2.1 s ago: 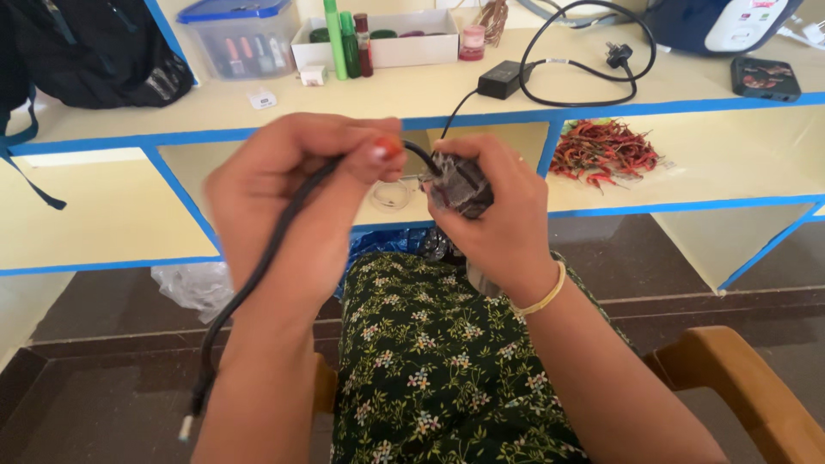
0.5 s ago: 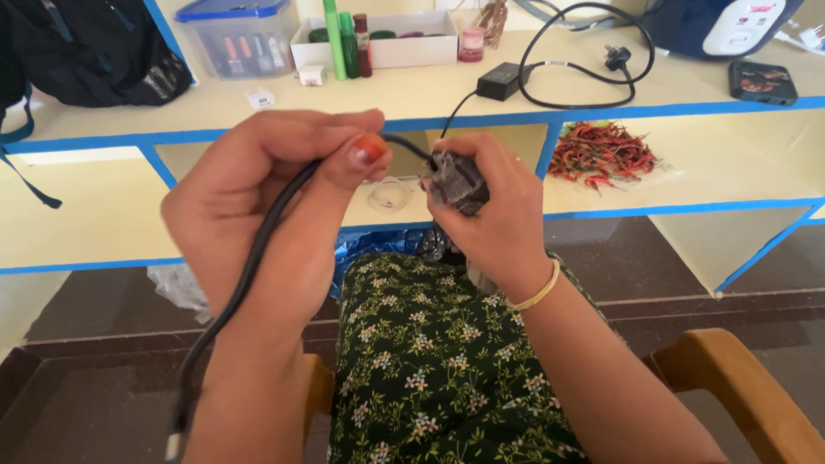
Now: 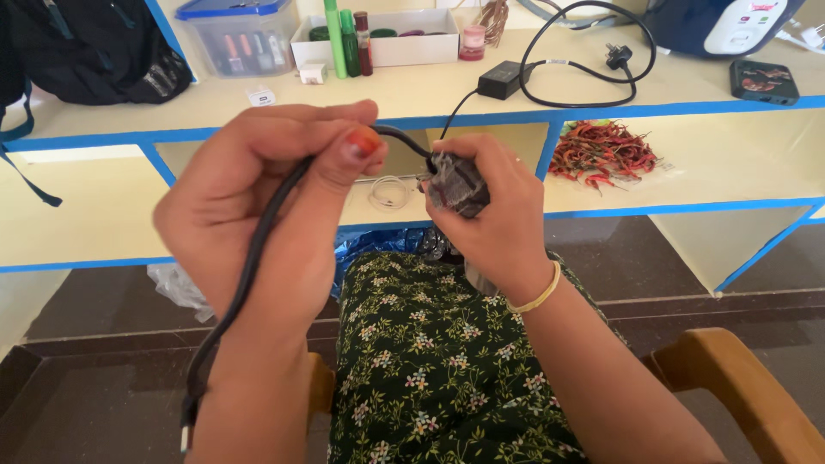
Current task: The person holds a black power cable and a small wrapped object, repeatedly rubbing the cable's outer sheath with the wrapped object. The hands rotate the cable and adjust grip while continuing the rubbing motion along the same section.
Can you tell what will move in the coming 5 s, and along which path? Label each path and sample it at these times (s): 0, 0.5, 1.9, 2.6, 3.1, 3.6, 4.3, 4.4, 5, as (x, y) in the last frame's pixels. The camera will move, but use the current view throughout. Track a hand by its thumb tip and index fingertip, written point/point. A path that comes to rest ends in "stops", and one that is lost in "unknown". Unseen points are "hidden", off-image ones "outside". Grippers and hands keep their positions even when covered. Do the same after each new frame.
black power cable: (266, 222) (270, 224) (310, 203) (275, 183) (267, 182) (276, 184) (264, 177) (281, 188) (267, 188)
left hand: (363, 144)/(347, 129) (359, 156)/(344, 144) (429, 164)/(431, 146) (401, 154)/(405, 144) (395, 152)/(400, 147) (405, 159)/(413, 150) (388, 142)/(395, 129) (407, 154)/(413, 145) (398, 150)/(405, 137)

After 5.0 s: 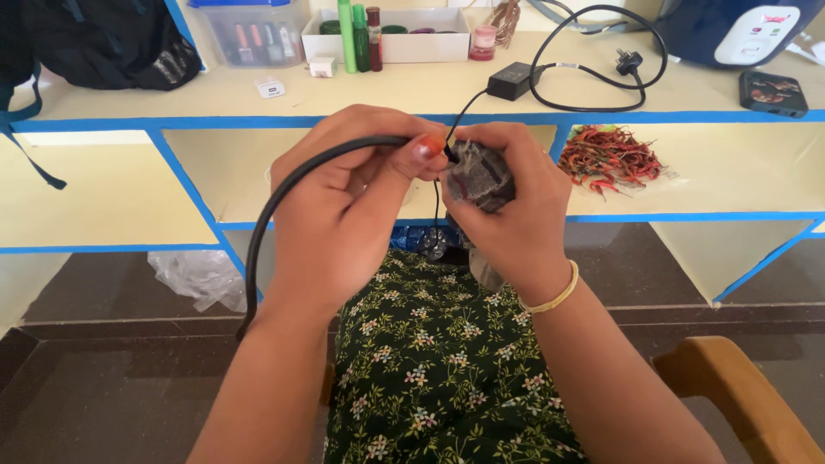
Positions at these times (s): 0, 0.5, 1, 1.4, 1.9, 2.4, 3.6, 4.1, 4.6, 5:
black power cable: (294, 178) (309, 192) (324, 189) (310, 171) (314, 176) (312, 182) (308, 186) (305, 187) (289, 178) (275, 175)
left hand: (424, 146)/(431, 133) (426, 158)/(420, 127) (430, 144)/(434, 130) (401, 127)/(414, 118) (403, 130)/(414, 123) (405, 132)/(415, 122) (425, 141)/(428, 111) (409, 126)/(417, 108) (413, 132)/(422, 118) (401, 127)/(411, 115)

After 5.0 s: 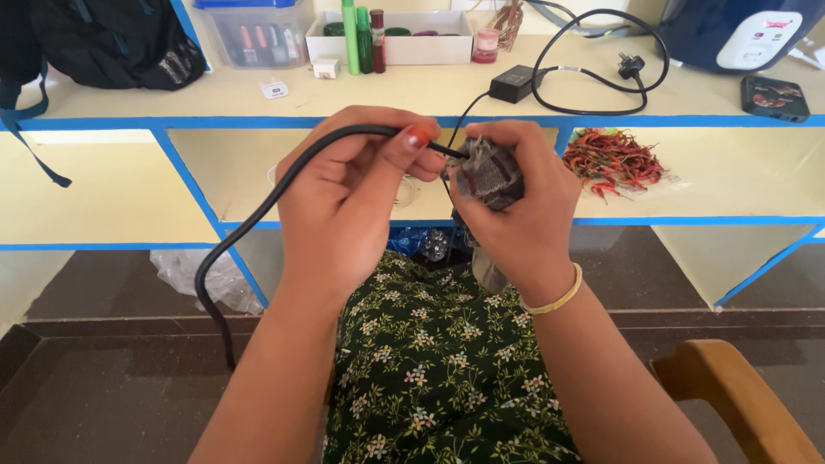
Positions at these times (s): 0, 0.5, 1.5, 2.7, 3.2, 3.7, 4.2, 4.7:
black power cable: (289, 177) (283, 182) (299, 181) (331, 188) (294, 175) (336, 194) (332, 189) (342, 193)
bunched grey cloth: (489, 174) (483, 177) (494, 182) (509, 179) (504, 182) (507, 181) (505, 182) (512, 184)
left hand: (414, 132)/(424, 119) (410, 135)/(418, 130) (421, 136)/(430, 122) (439, 159)/(447, 150) (401, 132)/(395, 108) (446, 160)/(449, 148) (437, 147)/(434, 137) (452, 155)/(449, 150)
right hand: (458, 176)/(481, 138) (451, 179)/(474, 143) (464, 181)/(486, 147) (476, 181)/(499, 141) (476, 185)/(498, 148) (477, 187)/(496, 140) (473, 185)/(492, 141) (479, 185)/(500, 144)

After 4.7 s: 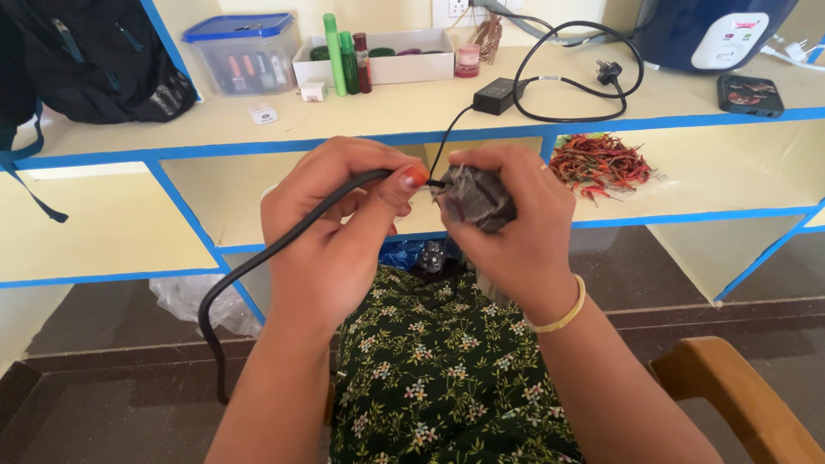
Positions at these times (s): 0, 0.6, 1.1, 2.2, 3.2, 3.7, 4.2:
black power cable: (307, 220) (218, 203) (321, 224) (326, 232) (330, 239) (285, 226) (323, 234)
left hand: (411, 177)/(408, 172) (323, 151)/(319, 148) (426, 185)/(420, 176) (428, 184)/(422, 175) (429, 187)/(423, 177) (393, 180)/(386, 167) (424, 187)/(422, 176)
right hand: (446, 201)/(461, 161) (450, 198)/(465, 161) (439, 211)/(452, 169) (430, 211)/(443, 169) (432, 214)/(448, 169) (443, 200)/(458, 160) (441, 206)/(457, 164)

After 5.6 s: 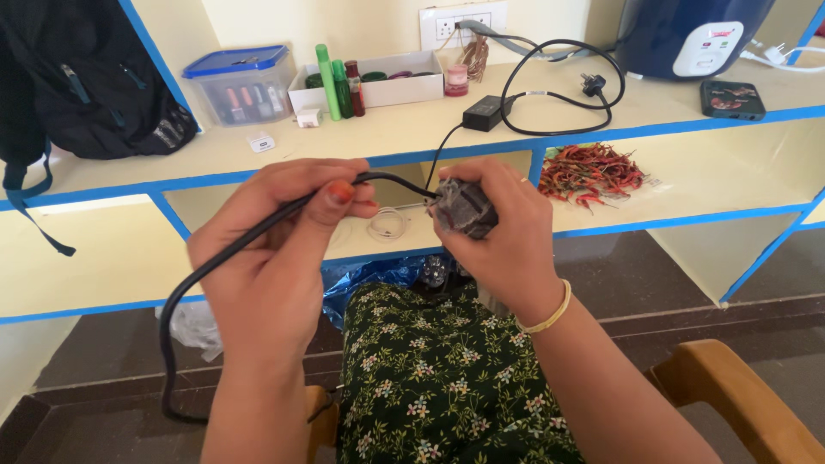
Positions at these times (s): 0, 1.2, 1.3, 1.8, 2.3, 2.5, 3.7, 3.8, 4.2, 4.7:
black power cable: (255, 232) (261, 231) (292, 235) (286, 239) (250, 235) (305, 245) (309, 252) (298, 251) (298, 252) (292, 245)
bunched grey cloth: (465, 209) (473, 212) (468, 215) (465, 212) (461, 212) (451, 218) stops
left hand: (341, 188)/(342, 169) (347, 191)/(343, 167) (392, 207)/(386, 178) (382, 200)/(383, 182) (339, 190)/(337, 168) (394, 204)/(396, 181) (409, 208)/(409, 188) (392, 200)/(396, 179) (394, 202)/(395, 181) (385, 194)/(382, 173)

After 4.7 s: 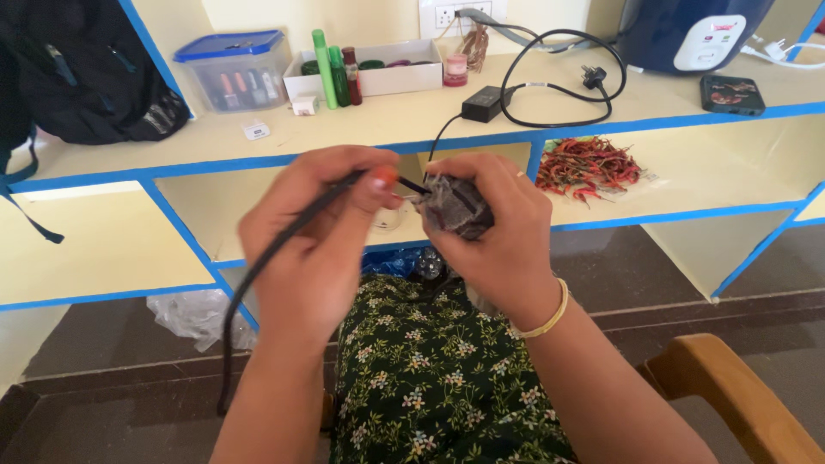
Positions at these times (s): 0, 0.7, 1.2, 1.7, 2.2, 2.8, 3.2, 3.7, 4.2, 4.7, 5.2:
black power cable: (286, 232) (256, 224) (244, 226) (233, 223) (200, 211) (208, 215) (201, 216) (223, 222) (247, 228) (255, 229) (260, 224)
left hand: (383, 180)/(380, 158) (382, 188)/(385, 165) (367, 183)/(369, 167) (351, 178)/(357, 159) (321, 165)/(326, 155) (326, 167)/(330, 155) (318, 167)/(327, 157) (337, 173)/(344, 158) (350, 175)/(354, 162) (363, 182)/(366, 168) (393, 187)/(390, 160)

